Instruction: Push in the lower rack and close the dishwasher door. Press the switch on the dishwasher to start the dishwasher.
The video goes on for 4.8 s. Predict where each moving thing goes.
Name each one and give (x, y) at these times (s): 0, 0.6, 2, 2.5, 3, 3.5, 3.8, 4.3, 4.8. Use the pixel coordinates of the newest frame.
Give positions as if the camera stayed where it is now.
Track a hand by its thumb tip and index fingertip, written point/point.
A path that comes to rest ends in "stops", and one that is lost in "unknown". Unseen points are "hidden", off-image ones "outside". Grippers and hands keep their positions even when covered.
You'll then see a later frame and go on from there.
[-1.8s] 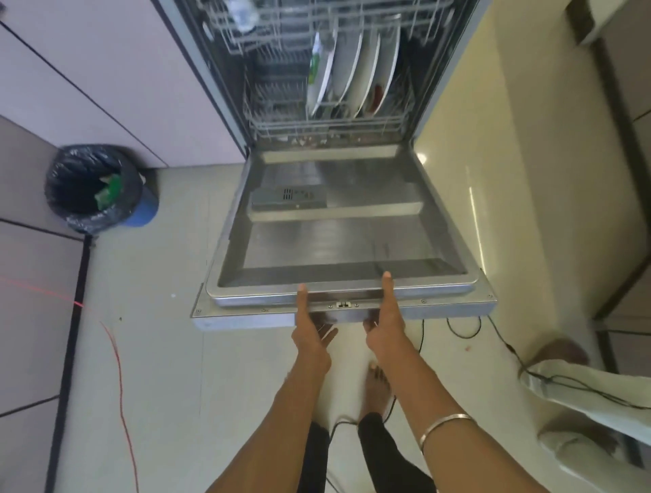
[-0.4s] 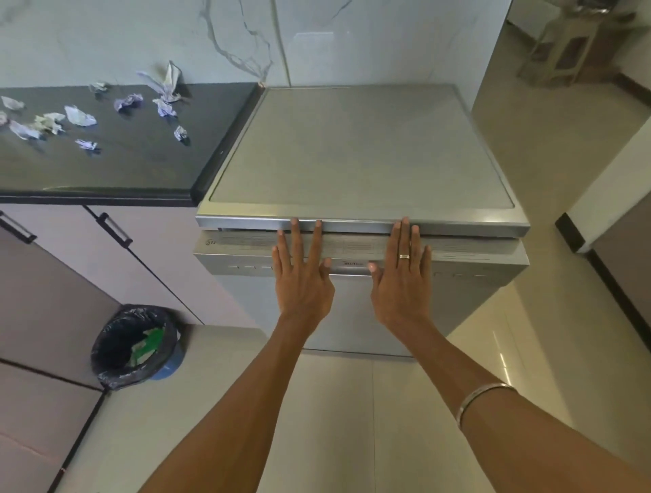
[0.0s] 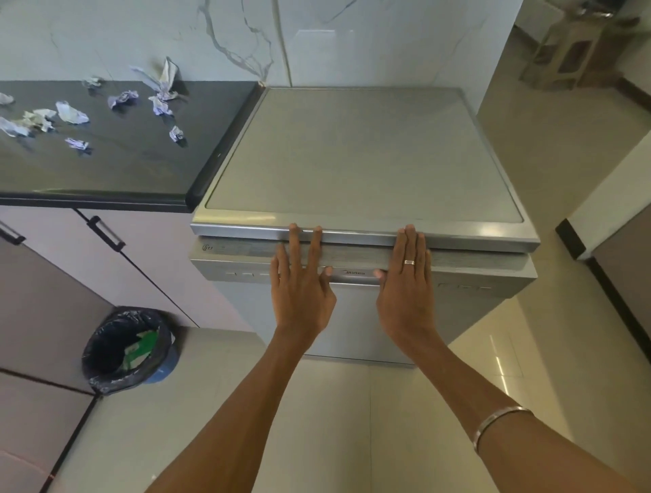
left hand: (328, 269)/(311, 232) (315, 260)/(315, 216) (323, 266)/(320, 225) (330, 239)/(326, 220) (309, 158)/(297, 166) (280, 107)/(267, 97) (261, 64)/(251, 53) outside outside
right hand: (380, 270)/(407, 234) (390, 256)/(397, 224) (391, 259)/(391, 237) (379, 249)/(386, 231) (370, 161)/(380, 157) (330, 104)/(347, 92) (307, 57)/(328, 46) outside outside

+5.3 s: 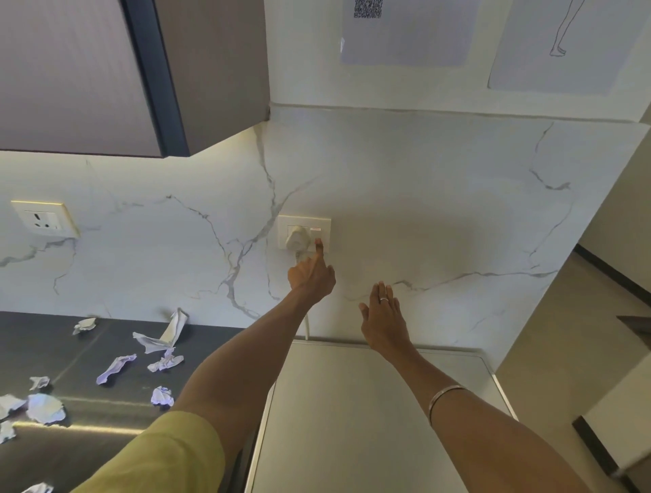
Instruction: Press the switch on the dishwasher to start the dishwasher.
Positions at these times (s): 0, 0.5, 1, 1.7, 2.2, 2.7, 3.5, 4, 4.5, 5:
left hand: (330, 266)/(317, 237) (320, 281)/(317, 276) (319, 320)/(311, 297) (330, 446)/(312, 408) outside outside outside outside outside outside
right hand: (365, 304)/(380, 285) (367, 307)/(382, 285) (365, 336)/(382, 311) (380, 466)/(394, 421) outside outside outside outside outside outside

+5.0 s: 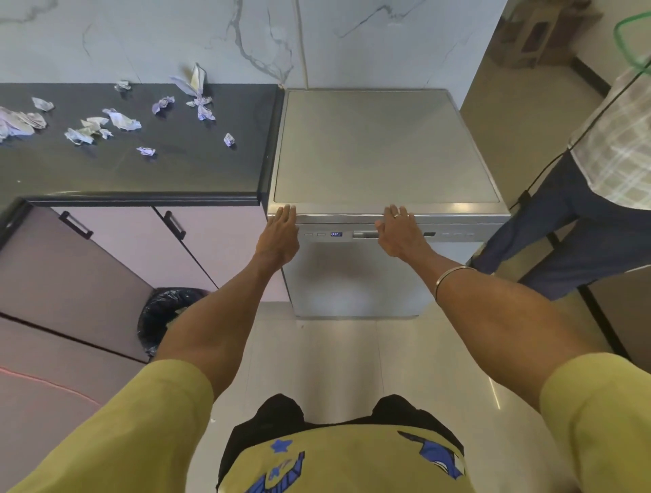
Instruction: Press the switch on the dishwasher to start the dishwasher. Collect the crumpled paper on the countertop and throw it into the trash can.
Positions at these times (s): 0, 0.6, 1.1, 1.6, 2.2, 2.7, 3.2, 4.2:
small crumpled paper ball: (229, 139) (229, 139) (229, 139) (229, 139) (229, 139) (229, 139) (229, 139) (216, 144)
left hand: (293, 231)/(291, 208) (289, 240)/(287, 230) (286, 246)/(283, 232) (285, 247)/(281, 231) (221, 230)/(213, 212) (125, 232)/(121, 220) (115, 193)/(105, 185) (112, 149)/(121, 148)
right hand: (382, 223)/(391, 210) (388, 231)/(393, 230) (386, 235)/(397, 230) (384, 235)/(397, 228) (322, 222)/(335, 217) (237, 199)/(248, 190) (225, 149)/(220, 147) (218, 142)/(215, 143)

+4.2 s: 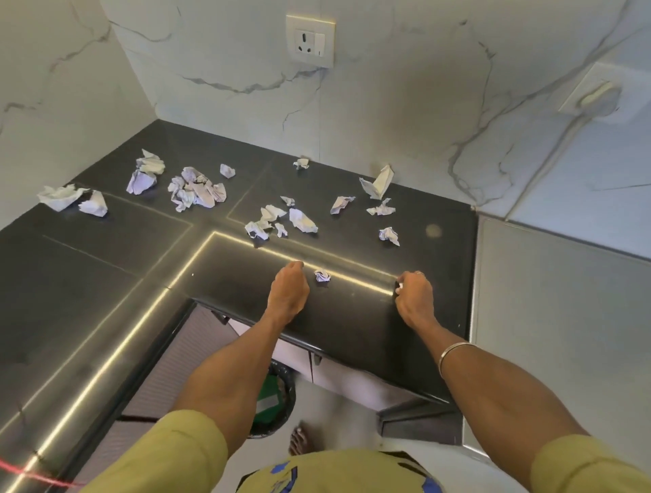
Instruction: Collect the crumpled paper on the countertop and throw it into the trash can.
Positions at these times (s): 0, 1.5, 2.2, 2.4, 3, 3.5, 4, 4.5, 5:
small crumpled paper ball: (399, 288) (287, 276) (309, 273) (310, 264) (300, 256) hidden hidden hidden hidden
small crumpled printed paper: (322, 275) (330, 270) (312, 267) (313, 261) (303, 249) hidden hidden hidden hidden
crumpled lilac paper ball: (389, 236) (389, 236) (389, 236) (389, 236) (352, 238) (311, 251) hidden hidden hidden
thin crumpled paper scrap: (381, 209) (381, 209) (381, 209) (381, 209) (381, 209) (381, 209) (376, 211) (369, 216) (323, 221)
left hand: (293, 274)/(299, 268) (274, 260)/(298, 259) (309, 250)/(317, 253) (315, 244)/(322, 248) (296, 233)/(309, 234) (316, 231)/(320, 239) (318, 228)/(323, 231) (317, 227)/(325, 230) (314, 222)/(323, 229)
right hand: (407, 293)/(401, 291) (325, 273)/(324, 268) (314, 259)/(306, 247) (349, 241)/(345, 228) (357, 240)/(353, 225) (315, 238)/(305, 234) (376, 212)/(377, 201) (370, 214)/(367, 212) (323, 217)/(324, 215)

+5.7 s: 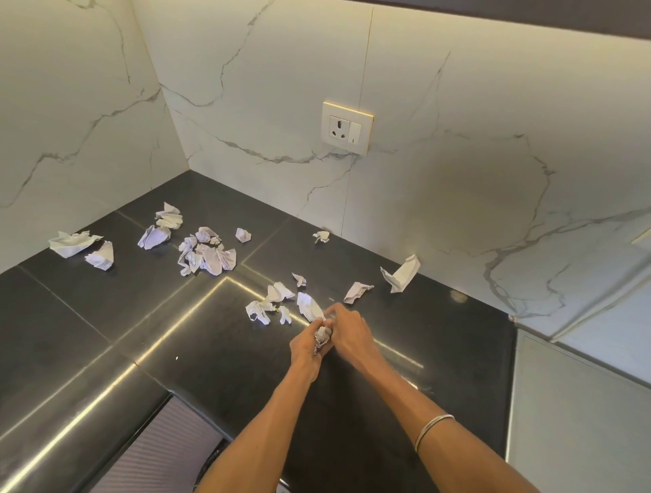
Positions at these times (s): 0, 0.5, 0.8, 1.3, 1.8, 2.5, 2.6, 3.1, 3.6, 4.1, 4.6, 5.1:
oblong crumpled pinkish paper: (357, 292) (353, 293) (355, 305) (319, 329) (322, 350) (315, 345) (315, 343) (314, 343) hidden hidden hidden hidden
large folded white paper: (402, 274) (402, 274) (402, 274) (402, 274) (402, 274) (402, 272) (396, 278) (354, 300) (287, 351) (258, 358) (238, 343) (239, 347)
oblong crumpled white paper: (309, 306) (309, 306) (309, 306) (309, 306) (309, 306) (309, 306) (309, 306) (309, 306) (309, 306) (309, 306) (301, 307) (289, 313)
left hand: (327, 324)/(329, 327) (329, 318)/(328, 324) (325, 316)/(326, 325) (316, 319)/(319, 322) (326, 328)/(328, 334) (325, 321)/(326, 325) (324, 321)/(325, 324) (319, 322)/(322, 327) (271, 330)/(304, 330) (262, 337)/(282, 342) (238, 323)/(242, 329) (237, 328)/(243, 331)
right hand: (328, 324)/(329, 314) (351, 313)/(348, 293) (359, 317)/(356, 316) (331, 342)/(323, 328) (332, 361)/(319, 349) (383, 300)/(393, 277) (382, 308)/(389, 286) (362, 293)/(364, 303) (287, 347)/(292, 353) (258, 349)/(263, 346) (299, 319)/(285, 301) (278, 319)/(283, 305)

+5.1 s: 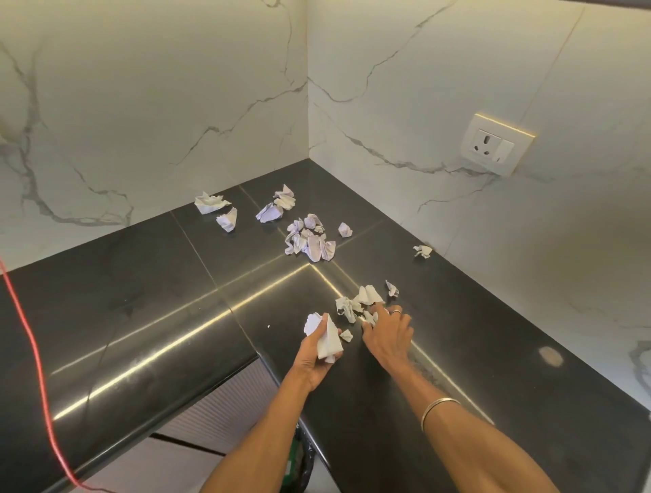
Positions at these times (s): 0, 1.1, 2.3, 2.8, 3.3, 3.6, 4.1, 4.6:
large folded white paper: (325, 336) (310, 356) (222, 435) (171, 486) (214, 476) (246, 476) (255, 461) (255, 461)
oblong crumpled white paper: (372, 318) (356, 332) (256, 391) hidden hidden hidden hidden hidden
left hand: (330, 319)/(333, 324) (315, 336)/(317, 341) (237, 402)/(247, 403) (200, 451)/(216, 446) (228, 451)/(234, 455) (259, 461)/(260, 468) (254, 446)/(270, 454) (244, 458)/(255, 471)
right hand: (365, 322)/(373, 310) (356, 341)/(361, 341) (241, 406)/(235, 403) (198, 462)/(202, 456) (234, 454)/(228, 458) (264, 465)/(258, 465) (279, 453)/(275, 452) (279, 471)/(271, 473)

